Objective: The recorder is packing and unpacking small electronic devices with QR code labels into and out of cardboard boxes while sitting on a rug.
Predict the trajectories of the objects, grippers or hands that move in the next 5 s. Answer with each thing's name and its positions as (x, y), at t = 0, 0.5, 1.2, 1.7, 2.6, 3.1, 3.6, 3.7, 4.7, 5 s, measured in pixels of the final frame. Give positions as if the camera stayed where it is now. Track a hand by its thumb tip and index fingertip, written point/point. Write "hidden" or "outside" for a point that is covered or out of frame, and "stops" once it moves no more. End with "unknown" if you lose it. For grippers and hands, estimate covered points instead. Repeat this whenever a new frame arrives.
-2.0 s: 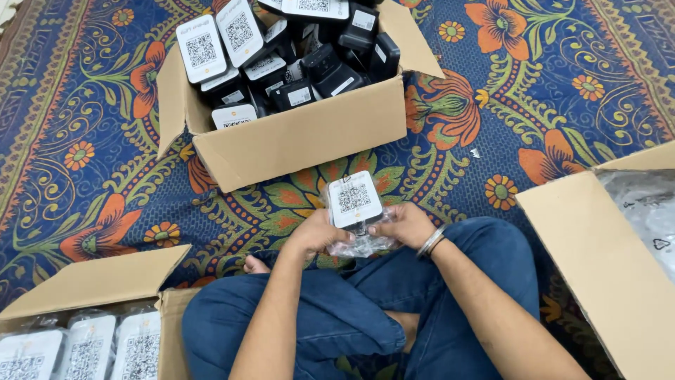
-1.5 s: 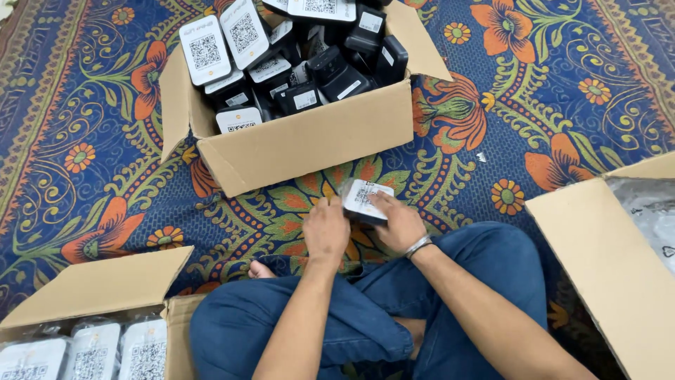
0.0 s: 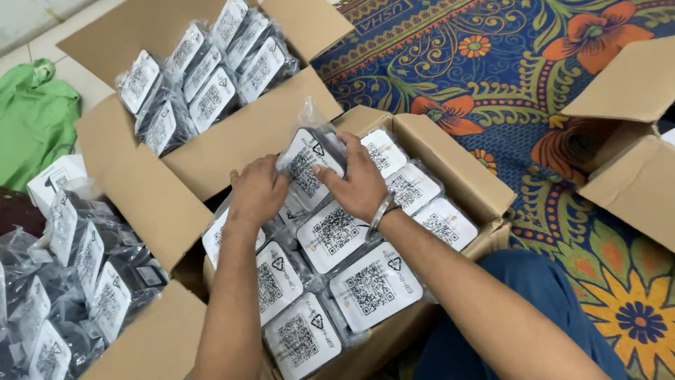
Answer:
QR code device in clear plastic bag: (309, 169) (301, 193) (301, 187) stops
left hand: (286, 178)/(280, 164) (290, 187)/(286, 172) (229, 219)/(189, 229) outside outside outside outside outside/(666, 286) outside outside
right hand: (317, 167)/(341, 134) (312, 209)/(337, 194) (325, 253)/(335, 228) outside outside outside outside outside outside outside

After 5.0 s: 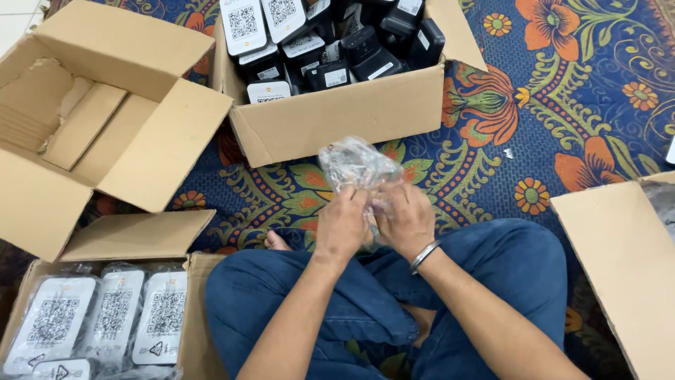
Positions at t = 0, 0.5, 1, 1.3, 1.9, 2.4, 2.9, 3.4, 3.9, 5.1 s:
black device with white QR code face: (330, 77) (330, 77) (334, 85) (332, 86) (389, 207) (382, 210) (399, 178) (390, 181) (360, 224) (375, 179)
clear plastic bag: (359, 174) (343, 190) (309, 162) (302, 166) (344, 229) (344, 242) (351, 220) (331, 208) (324, 185) (379, 180)
left hand: (362, 207)/(365, 200) (317, 152)/(323, 146) (307, 128)/(303, 138) (312, 131)/(311, 139) (361, 166)/(368, 174) (373, 193)/(378, 203) (345, 179)/(342, 179) (334, 175)/(338, 184) (341, 175)/(340, 176) (415, 213)/(408, 199)
right hand: (376, 203)/(382, 189) (378, 187)/(373, 181) (349, 79)/(334, 48) (333, 83)/(329, 59) (404, 176)/(393, 172) (423, 177)/(394, 192) (435, 203)/(420, 203) (411, 204)/(402, 193) (383, 227)/(382, 212) (401, 203)/(384, 197)

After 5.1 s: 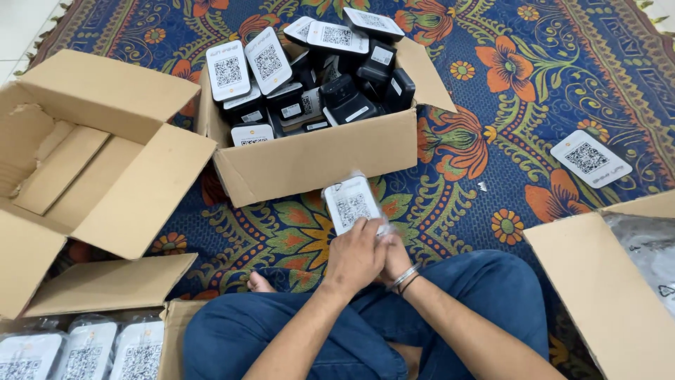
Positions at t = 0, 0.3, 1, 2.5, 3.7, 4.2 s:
black device with white QR code face: (352, 207) (346, 212) (332, 205) (355, 220) outside outside
clear plastic bag: (354, 208) (348, 209) (344, 219) (356, 220) outside outside
left hand: (387, 238)/(380, 225) (394, 244)/(394, 240) (342, 221)/(343, 220) (349, 244)/(345, 243) outside (54, 358)/(75, 359)
right hand: (377, 230)/(361, 224) (369, 239)/(365, 230) (379, 222)/(389, 215) (371, 235)/(358, 215) outside (86, 346)/(102, 326)

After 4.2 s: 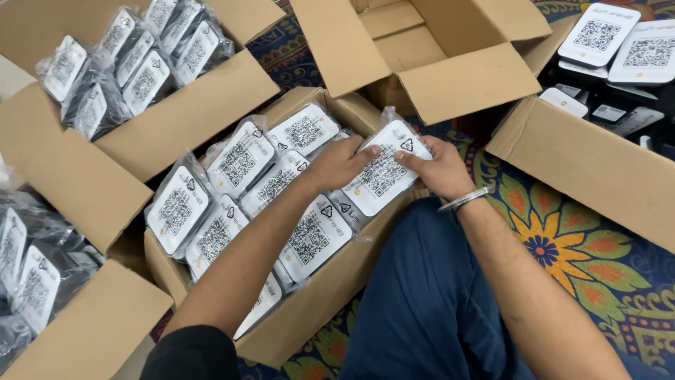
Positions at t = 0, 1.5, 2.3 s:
black device with white QR code face: (384, 169) (384, 196) hidden
clear plastic bag: (384, 166) (386, 192) hidden
left hand: (379, 145)/(366, 156) (552, 170)/(561, 158) outside
right hand: (397, 154)/(401, 150) (532, 189)/(542, 168) outside

